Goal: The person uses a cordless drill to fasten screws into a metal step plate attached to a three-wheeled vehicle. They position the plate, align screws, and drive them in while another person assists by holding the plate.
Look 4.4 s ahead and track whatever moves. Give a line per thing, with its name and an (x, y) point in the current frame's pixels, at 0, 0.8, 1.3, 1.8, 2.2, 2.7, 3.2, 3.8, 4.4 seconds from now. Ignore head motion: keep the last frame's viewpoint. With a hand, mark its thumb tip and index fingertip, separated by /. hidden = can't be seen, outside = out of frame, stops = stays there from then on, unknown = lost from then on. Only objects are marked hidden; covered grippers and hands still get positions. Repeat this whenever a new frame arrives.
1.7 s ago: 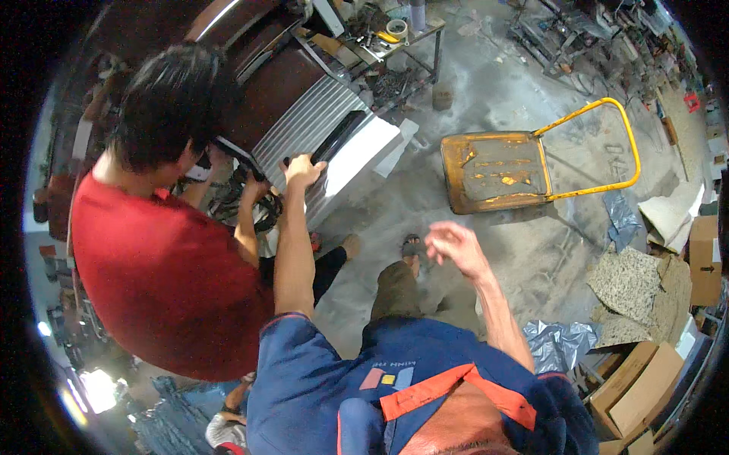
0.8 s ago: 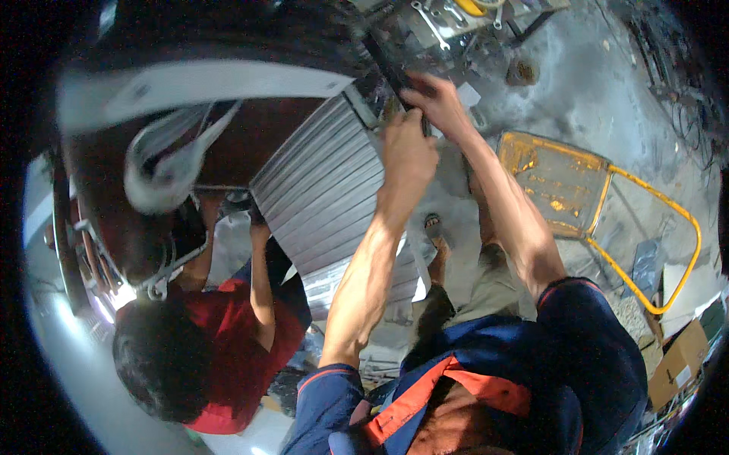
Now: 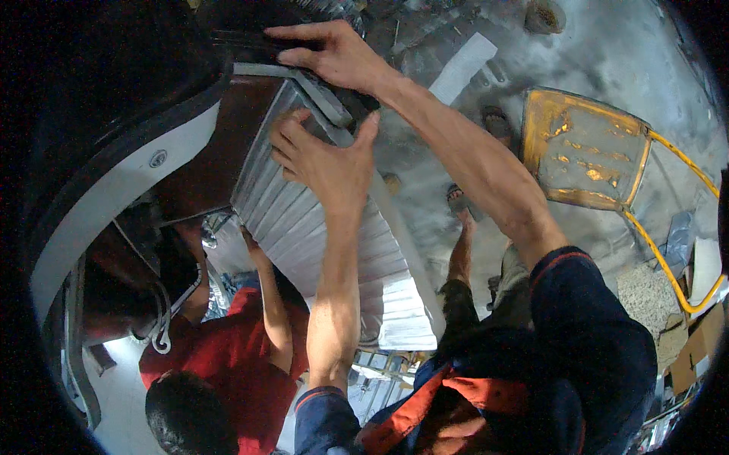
long black bar: (313, 71) (320, 96) (285, 73) hidden hidden hidden hidden hidden hidden
left hand: (375, 121)/(304, 114) (361, 114)/(308, 111) (363, 124)/(304, 115) (362, 374)/(365, 364) (324, 375)/(323, 368) (311, 352)/(313, 349) (218, 303)/(218, 300) (206, 262)/(204, 259) (210, 267)/(209, 265)
right hand: (290, 68)/(280, 44) (279, 64)/(270, 47) (385, 44)/(392, 24) (533, 207)/(541, 193) (333, 293)/(334, 281) (297, 292)/(300, 285) (313, 322)/(318, 319) (205, 260)/(203, 257) (212, 268)/(211, 266)

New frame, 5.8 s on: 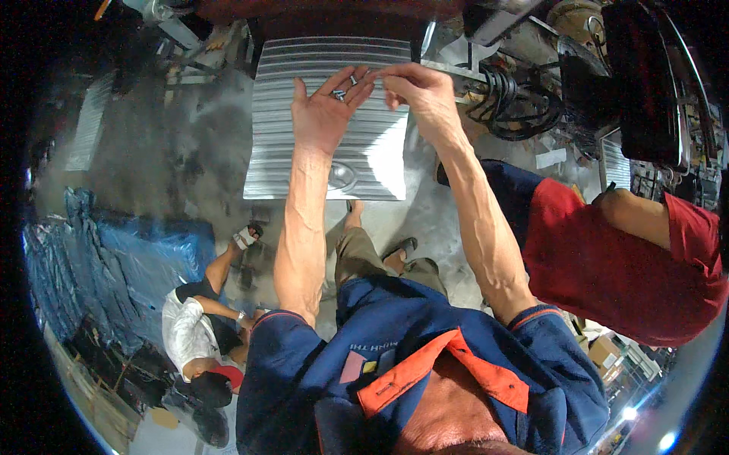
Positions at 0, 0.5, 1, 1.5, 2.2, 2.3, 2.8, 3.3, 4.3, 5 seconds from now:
handful of small screws: (341, 92) (341, 165) (329, 228) (496, 281) (577, 304) (584, 298) hidden hidden (641, 203) (619, 190)
single small screw: hidden hidden hidden hidden (581, 317) (591, 305) (610, 258) (619, 247) hidden (620, 169)
left hand: (296, 80)/(356, 70) (335, 156)/(344, 149) (342, 219)/(340, 213) (487, 298)/(485, 292) (580, 303)/(577, 304) (587, 296)/(586, 296) (620, 249)/(617, 250) (631, 231)/(629, 231) (644, 197)/(643, 194) (620, 181)/(617, 180)
right hand: (388, 81)/(382, 79) (345, 93)/(344, 86) (298, 94)/(301, 89) (513, 319)/(516, 311) (581, 318)/(582, 315) (592, 307)/(592, 304) (612, 259)/(610, 258) (619, 248)/(618, 248) (623, 200)/(621, 198) (621, 170)/(620, 168)

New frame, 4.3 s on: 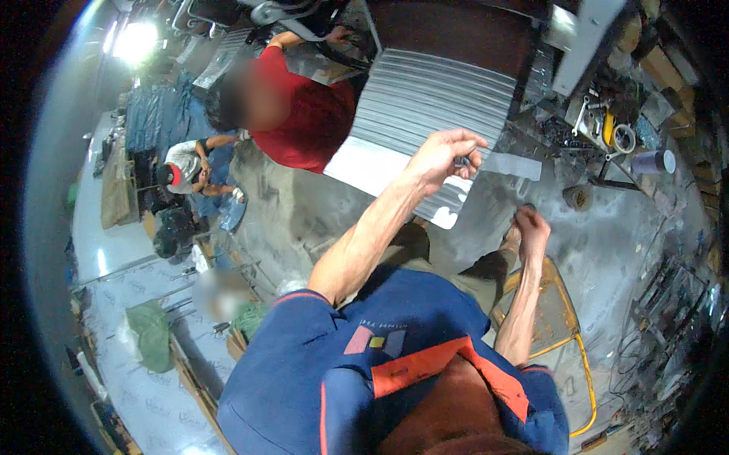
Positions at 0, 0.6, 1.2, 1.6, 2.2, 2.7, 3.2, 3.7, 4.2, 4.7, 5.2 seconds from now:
handful of small screws: (461, 162) (501, 176) hidden hidden hidden hidden (419, 282) (416, 295) (413, 309) (408, 303) (404, 301)
single small screw: hidden (517, 136) (512, 118) (506, 114) hidden hidden hidden hidden hidden hidden hidden
left hand: (477, 148)/(487, 149) (500, 155)/(506, 160) (497, 114)/(501, 115) (491, 113)/(497, 115) (493, 119)/(501, 124) (476, 237)/(477, 245) (415, 271)/(421, 269) (423, 299)/(424, 304) (411, 304)/(409, 295) (404, 296)/(404, 290) (398, 292)/(401, 288)
right hand: (521, 213)/(520, 208) (518, 139)/(518, 135) (514, 122)/(513, 118) (508, 118)/(509, 113) (509, 121)/(508, 116) (514, 118)/(513, 120) (513, 116)/(514, 117) (513, 112)/(512, 113) (508, 119)/(512, 122) stops

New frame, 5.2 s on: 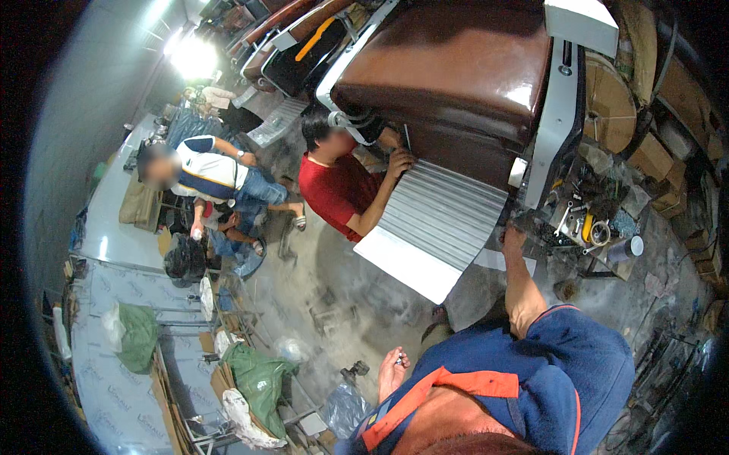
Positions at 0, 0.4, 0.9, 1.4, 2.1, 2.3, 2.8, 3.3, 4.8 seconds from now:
handful of small screws: (400, 361) (400, 359) (400, 358) (401, 360) (401, 361) (407, 363) (411, 373) hidden hidden
left hand: (396, 352)/(399, 350) (396, 348)/(396, 352) (396, 346)/(396, 351) (395, 349)/(396, 353) (397, 350)/(398, 355) (402, 350)/(402, 356) (406, 362)/(409, 364) (415, 355)/(419, 358) (351, 379)/(351, 382)
right hand: (508, 222)/(509, 225) (507, 219)/(509, 222) (509, 224)/(509, 224) (508, 222)/(510, 227) (509, 220)/(509, 221) (506, 224)/(512, 220) (509, 235)/(515, 222) (467, 294)/(466, 290) (460, 391)/(460, 389)

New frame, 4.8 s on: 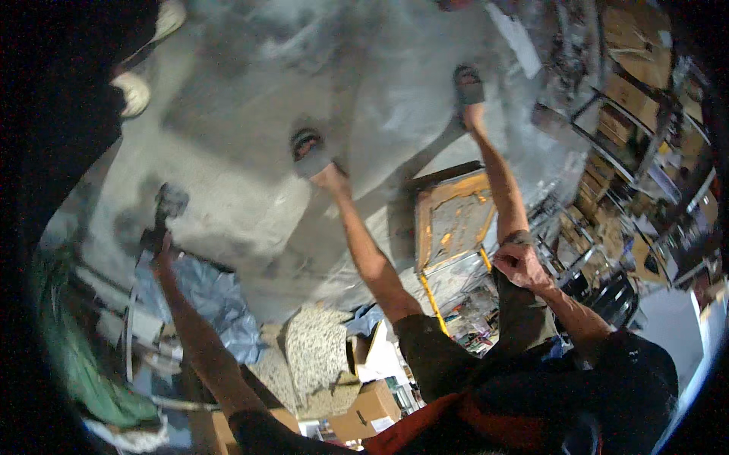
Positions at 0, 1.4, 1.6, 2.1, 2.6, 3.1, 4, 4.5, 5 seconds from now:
dark cordless drill: (163, 218) (710, 192) (710, 176) (693, 153) (723, 230) hidden hidden hidden hidden
left hand: (167, 239)/(168, 241) (701, 197)/(710, 187) (701, 180)/(712, 172) (689, 159)/(695, 145) (714, 235)/(725, 216) unknown
right hand: (500, 263)/(499, 259) (655, 114)/(657, 110) (652, 120)/(656, 112) (638, 111)/(630, 107) (647, 160)/(645, 158) (618, 191)/(618, 194) (616, 188)/(616, 193) (622, 184)/(623, 191) (673, 126)/(671, 121)

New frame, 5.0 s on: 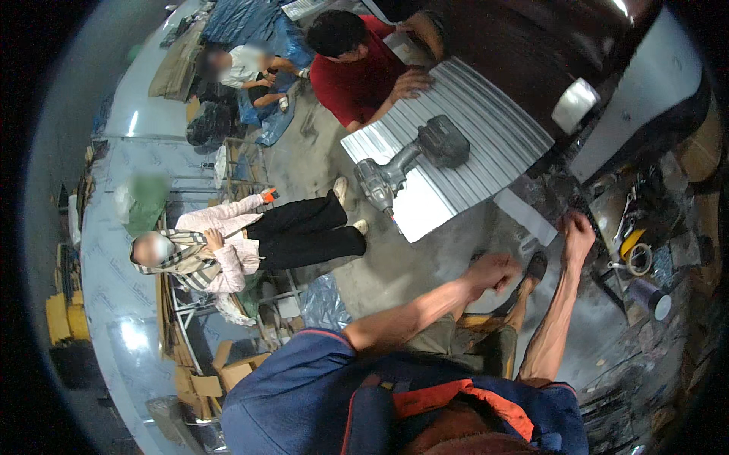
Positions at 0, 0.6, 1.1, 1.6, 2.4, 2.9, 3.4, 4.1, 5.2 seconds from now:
dark cordless drill: (407, 158) (407, 158) (407, 158) (407, 158) (409, 162) (407, 159) (376, 252) (371, 262) (459, 330)
left hand: (520, 268)/(513, 275) (551, 189)/(552, 194) (556, 177)/(556, 183) (546, 192)/(547, 197) (463, 302)/(464, 305) (349, 288)/(353, 286) (283, 232)/(289, 226) (299, 225)/(301, 221) (351, 297)/(358, 288)
right hand: (569, 219)/(568, 215) (574, 189)/(577, 184) (567, 185)/(569, 180) (555, 203)/(558, 196) (431, 158)/(406, 146) (408, 170)/(408, 153) (361, 256)/(371, 239) (365, 259)/(370, 249) (432, 338)/(431, 321)

